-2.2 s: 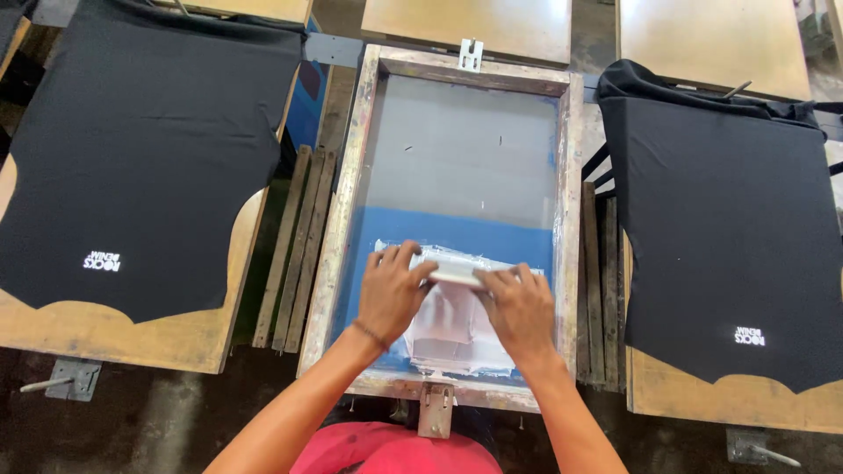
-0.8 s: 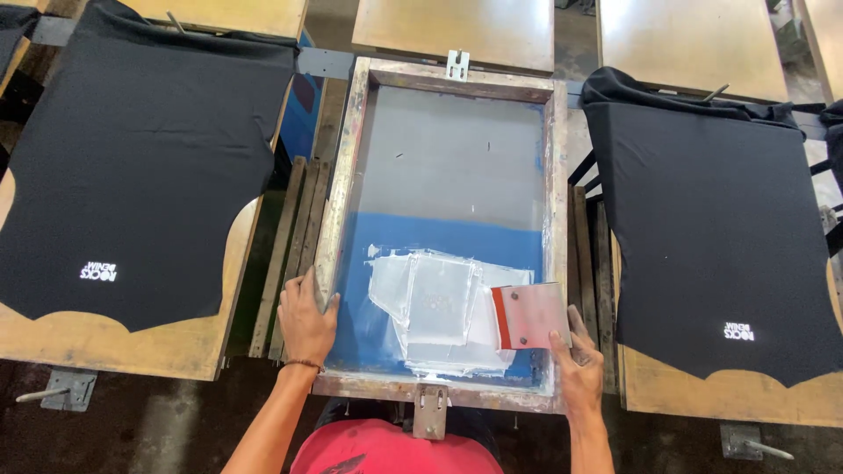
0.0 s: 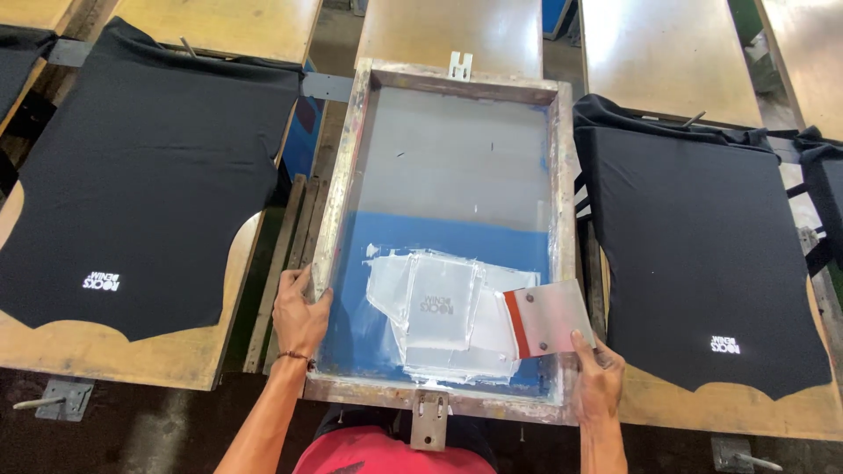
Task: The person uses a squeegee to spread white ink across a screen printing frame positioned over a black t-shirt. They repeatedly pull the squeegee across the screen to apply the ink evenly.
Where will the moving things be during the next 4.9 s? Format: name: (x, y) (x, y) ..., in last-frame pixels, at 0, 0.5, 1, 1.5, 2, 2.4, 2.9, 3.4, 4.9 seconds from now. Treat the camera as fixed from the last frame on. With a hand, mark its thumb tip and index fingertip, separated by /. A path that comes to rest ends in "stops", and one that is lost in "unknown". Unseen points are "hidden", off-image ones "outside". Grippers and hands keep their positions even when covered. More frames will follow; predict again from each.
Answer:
metal squeegee with red blade: (547, 319) (548, 317) (551, 317) (552, 318) (550, 316) (552, 315) (555, 315) (549, 325) (597, 363)
left hand: (329, 288)/(313, 265) (329, 289)/(313, 266) (329, 288)/(317, 265) (330, 287)/(317, 265) (330, 287)/(317, 261) (334, 286)/(312, 263) (334, 284)/(314, 262) (332, 293)/(310, 273) (542, 343)/(549, 324)
right hand: (572, 332)/(567, 322) (576, 330)/(569, 320) (578, 329)/(568, 322) (580, 332)/(568, 330) (579, 331)/(570, 319) (581, 329)/(571, 318) (582, 327)/(570, 320) (576, 336)/(568, 326) (622, 372)/(591, 368)

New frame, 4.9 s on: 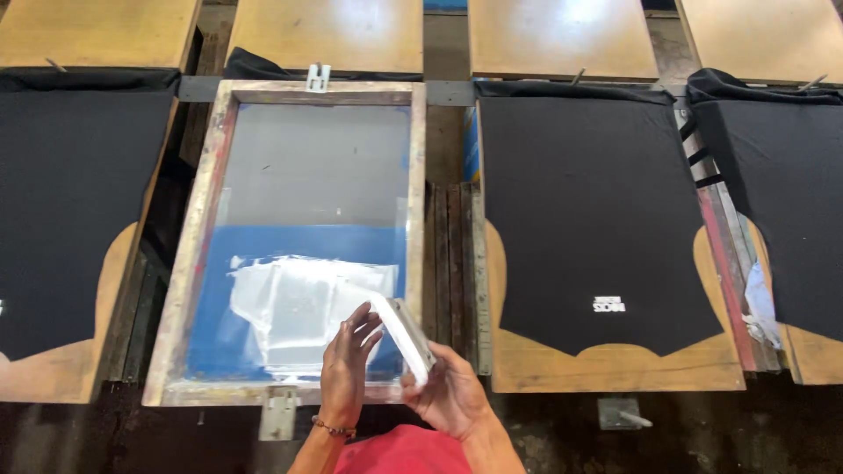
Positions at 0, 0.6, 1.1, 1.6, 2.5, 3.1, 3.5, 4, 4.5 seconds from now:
metal squeegee with red blade: (406, 337) (395, 317) (382, 331) (460, 357) (409, 336) (316, 285) (282, 311) (278, 274) (285, 274)
left hand: (345, 324)/(368, 305) (294, 357)/(312, 330) (312, 338)/(336, 316) (423, 343)/(438, 331) (351, 349)/(370, 335) (226, 354)/(241, 349) (208, 348)/(226, 344) (260, 286)/(257, 272) (266, 285)/(261, 274)
right hand: (426, 342)/(403, 342) (428, 315)/(414, 316) (412, 327)/(393, 329) (499, 347)/(493, 356) (448, 338)/(438, 337) (325, 302)/(338, 296) (303, 316)/(294, 298) (300, 293)/(297, 279) (307, 292)/(305, 279)

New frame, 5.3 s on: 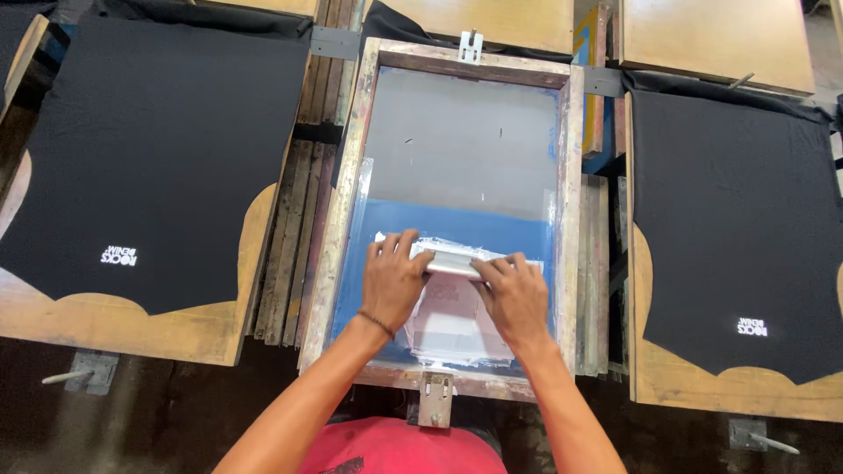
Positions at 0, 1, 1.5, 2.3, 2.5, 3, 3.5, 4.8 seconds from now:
metal squeegee with red blade: (450, 265) (452, 295) (451, 273) (445, 351) (478, 332) (550, 319) stops
left hand: (428, 268)/(427, 260) (427, 305)/(427, 293) (428, 278)/(434, 264) (415, 359)/(421, 334) (394, 324)/(387, 297) (339, 301)/(315, 272) (335, 295)/(326, 273) (328, 295)/(314, 273)
right hand: (478, 283)/(476, 268) (479, 315)/(476, 301) (472, 291)/(476, 270) (471, 365)/(467, 344) (505, 353)/(505, 337) (574, 339)/(583, 321) (575, 329)/(571, 321) (579, 330)/(570, 318)

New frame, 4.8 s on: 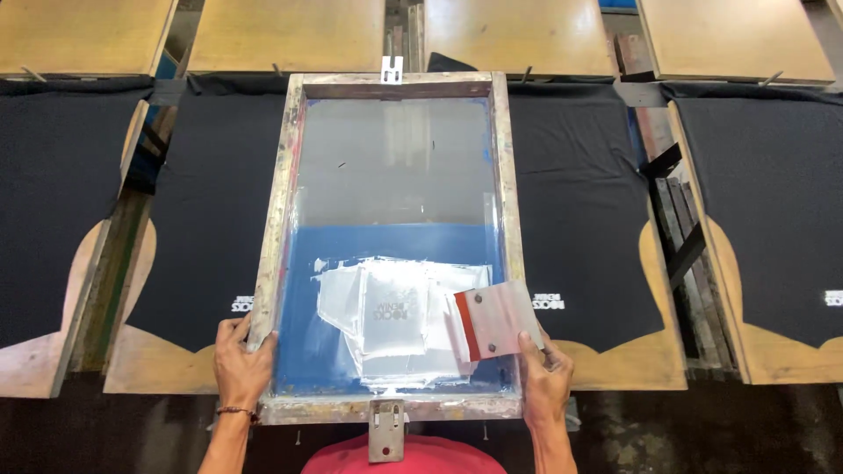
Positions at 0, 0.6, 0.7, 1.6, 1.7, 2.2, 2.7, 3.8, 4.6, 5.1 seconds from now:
metal squeegee with red blade: (498, 321) (498, 320) (498, 322) (500, 323) (500, 321) (508, 330) (501, 331) (453, 352) (396, 319) (389, 285)
left hand: (274, 333)/(259, 313) (274, 333)/(258, 312) (272, 334)/(259, 312) (274, 334)/(258, 313) (276, 332)/(255, 313) (275, 340)/(255, 321) (277, 343)/(258, 320) (306, 352)/(299, 326) (358, 338)/(364, 325) (363, 299)/(365, 284)
right hand: (522, 333)/(516, 322) (524, 335)/(521, 322) (525, 335)/(522, 321) (526, 334)/(521, 327) (528, 335)/(523, 329) (537, 342)/(529, 338) (517, 338)/(518, 333) (480, 380)/(474, 349) (428, 341)/(418, 328) (419, 299)/(414, 284)

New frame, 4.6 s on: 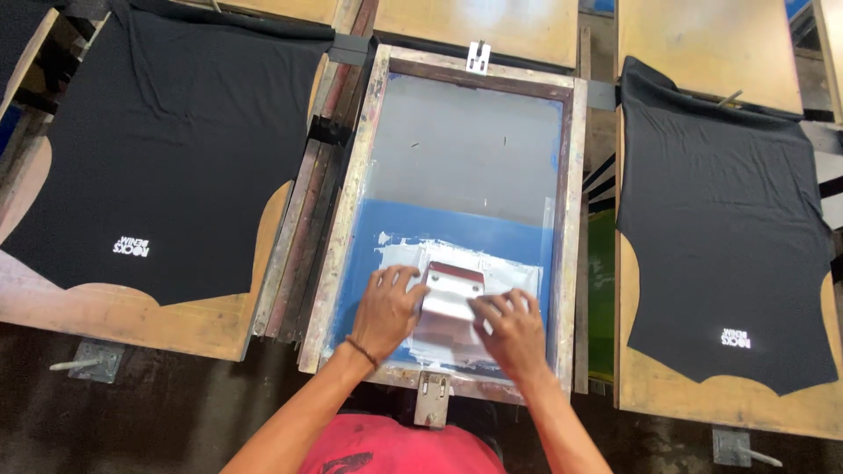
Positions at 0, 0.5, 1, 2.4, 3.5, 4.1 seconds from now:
metal squeegee with red blade: (452, 292) (454, 261) (434, 293) (453, 269) (444, 324) (453, 274)
left hand: (414, 304)/(422, 293) (425, 269)/(431, 255) (410, 313)/(409, 299) (425, 276)/(429, 266) (414, 337)/(419, 325) (424, 285)/(429, 272)
right hand: (477, 318)/(471, 304) (481, 278)/(480, 264) (462, 304)/(459, 296) (479, 288)/(477, 273) (473, 350)/(469, 333) (480, 299)/(477, 284)

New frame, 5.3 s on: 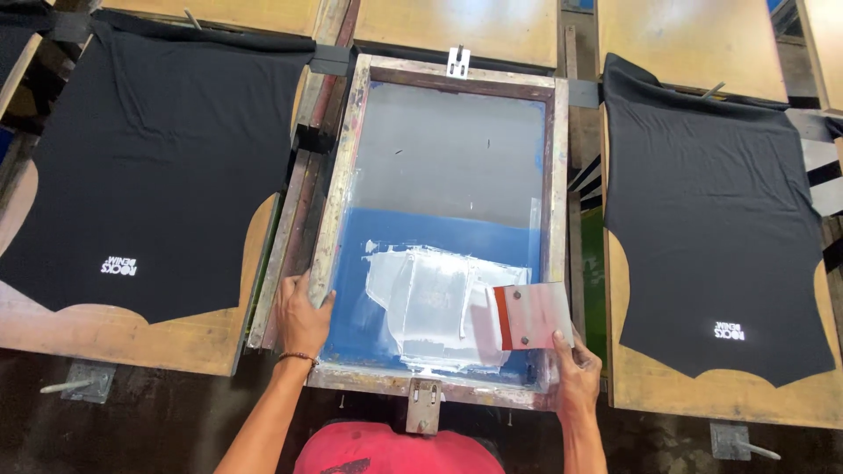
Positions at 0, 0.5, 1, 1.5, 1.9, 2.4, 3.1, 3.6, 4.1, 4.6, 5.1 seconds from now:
left hand: (332, 292)/(311, 272) (330, 286)/(312, 265) (326, 282)/(314, 261) (321, 279)/(303, 258) (321, 276)/(303, 253) (317, 275)/(300, 252) (317, 279)/(300, 256) (318, 279)/(300, 257) (321, 276)/(302, 255) (320, 276)/(303, 252) (325, 286)/(302, 265)
right hand: (556, 334)/(556, 325) (562, 330)/(563, 321) (568, 322)/(558, 316) (566, 319)/(558, 311) (563, 317)/(564, 306) (566, 318)/(567, 301) (565, 319)/(565, 303) (564, 317)/(564, 303) (564, 315)/(558, 308) (562, 316)/(555, 312) (566, 322)/(557, 322)

